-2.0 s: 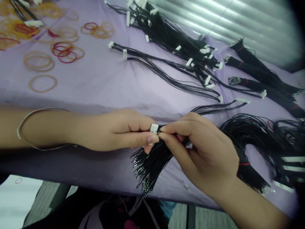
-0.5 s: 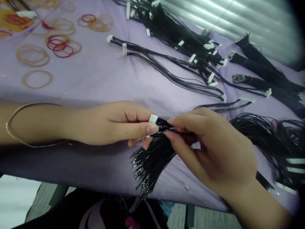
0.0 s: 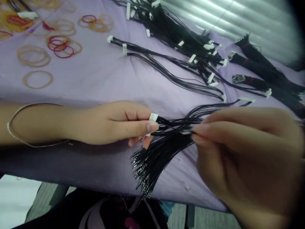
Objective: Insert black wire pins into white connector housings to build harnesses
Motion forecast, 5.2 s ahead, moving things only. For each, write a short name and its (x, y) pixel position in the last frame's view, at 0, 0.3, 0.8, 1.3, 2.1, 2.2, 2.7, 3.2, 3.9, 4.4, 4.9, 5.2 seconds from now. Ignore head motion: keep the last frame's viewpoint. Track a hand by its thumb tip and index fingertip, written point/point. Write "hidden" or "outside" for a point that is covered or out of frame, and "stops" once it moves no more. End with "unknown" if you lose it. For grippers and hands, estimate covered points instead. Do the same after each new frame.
left hand: (162, 131)/(147, 147) (161, 131)/(146, 147) (163, 134)/(147, 147) (162, 134)/(148, 148) (158, 135)/(146, 150) (158, 135)/(146, 150) (157, 136)/(148, 150) (156, 136)/(148, 150) (158, 138)/(146, 150) (157, 138)/(145, 153) (156, 141)/(146, 155) (157, 142)/(146, 154)

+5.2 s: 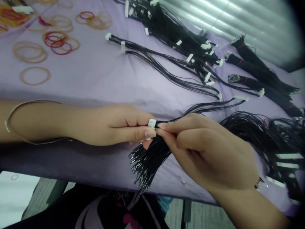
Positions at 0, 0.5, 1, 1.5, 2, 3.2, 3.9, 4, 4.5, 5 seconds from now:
black wire harness with wide white connector: (184, 114) (187, 114) (215, 100) (208, 106) (205, 107) (201, 105) (204, 103) stops
left hand: (155, 137)/(144, 149) (163, 115)/(144, 132) (160, 124)/(145, 144) (161, 116)/(150, 139) (162, 117)/(148, 140) (163, 97)/(149, 124) (163, 105)/(148, 127) (162, 110)/(149, 132) (163, 119)/(151, 140) (164, 120)/(151, 142)
right hand: (166, 137)/(169, 150) (155, 149)/(151, 153) (180, 122)/(179, 127) (172, 127)/(169, 132) (169, 129)/(166, 135) (157, 145)/(154, 145) (172, 130)/(169, 135) (176, 125)/(178, 132) (172, 123)/(171, 133) (171, 122)/(171, 133)

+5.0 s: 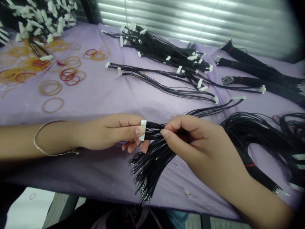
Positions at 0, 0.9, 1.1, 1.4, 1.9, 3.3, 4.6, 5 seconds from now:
left hand: (153, 132)/(147, 152) (152, 132)/(146, 151) (152, 131)/(146, 150) (153, 131)/(146, 150) (152, 130)/(145, 149) (151, 131)/(145, 149) (147, 132)/(145, 150) (148, 132)/(145, 151)
right hand: (163, 132)/(163, 143) (165, 133)/(164, 142) (165, 132)/(164, 141) (165, 131)/(164, 140) (164, 133)/(163, 142) (164, 135)/(161, 143) (165, 138)/(165, 147) (165, 139)/(167, 148)

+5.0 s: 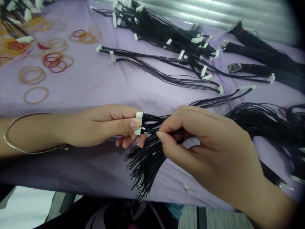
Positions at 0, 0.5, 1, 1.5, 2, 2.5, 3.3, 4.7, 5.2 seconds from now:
black wire harness with wide white connector: (191, 105) (188, 107) (195, 103) (158, 119) (193, 105) (191, 105) (163, 110) (193, 105) (169, 116)
left hand: (144, 125)/(141, 146) (145, 126)/(139, 145) (144, 124)/(139, 147) (149, 124)/(137, 145) (147, 125)/(143, 146) (146, 125)/(142, 146) (147, 105)/(139, 131) (147, 120)/(139, 140) (147, 119)/(140, 142)
right hand: (164, 132)/(166, 142) (156, 129)/(156, 136) (162, 128)/(156, 136) (162, 131)/(160, 134) (160, 124)/(160, 130) (160, 124)/(161, 131) (161, 126)/(158, 132) (165, 127)/(167, 139) (170, 127)/(175, 136)

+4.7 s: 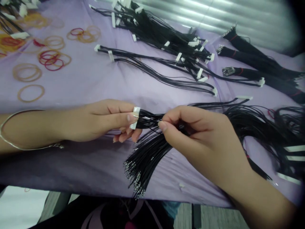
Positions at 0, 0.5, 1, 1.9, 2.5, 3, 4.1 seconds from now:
black wire harness with wide white connector: (188, 106) (165, 117) (167, 117) (165, 118) (163, 119) (184, 108) (184, 108)
left hand: (145, 119)/(137, 139) (144, 119)/(137, 141) (144, 117)/(137, 141) (142, 122)/(137, 143) (140, 120)/(137, 142) (140, 126)/(137, 145) (146, 128)/(135, 147)
right hand: (161, 127)/(164, 138) (167, 126)/(171, 135) (166, 127)/(171, 138) (166, 126)/(171, 137) (166, 130)/(170, 141) (157, 132)/(153, 143) (149, 128)/(148, 140)

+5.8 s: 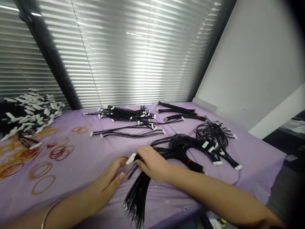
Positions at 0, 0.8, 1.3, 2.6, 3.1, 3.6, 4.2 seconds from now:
black wire harness with wide white connector: (160, 144) (157, 144) (155, 145) (172, 130) (207, 134) (211, 134) (211, 134)
left hand: (126, 171)/(130, 166) (133, 227)/(150, 197) (132, 228)/(149, 200) outside/(148, 200) outside/(148, 201) unknown
right hand: (136, 161)/(135, 160) (135, 171)/(133, 168) (134, 173)/(136, 169) (187, 110)/(178, 113) (224, 139)/(215, 140) (126, 131)/(127, 117) (129, 133)/(130, 133)

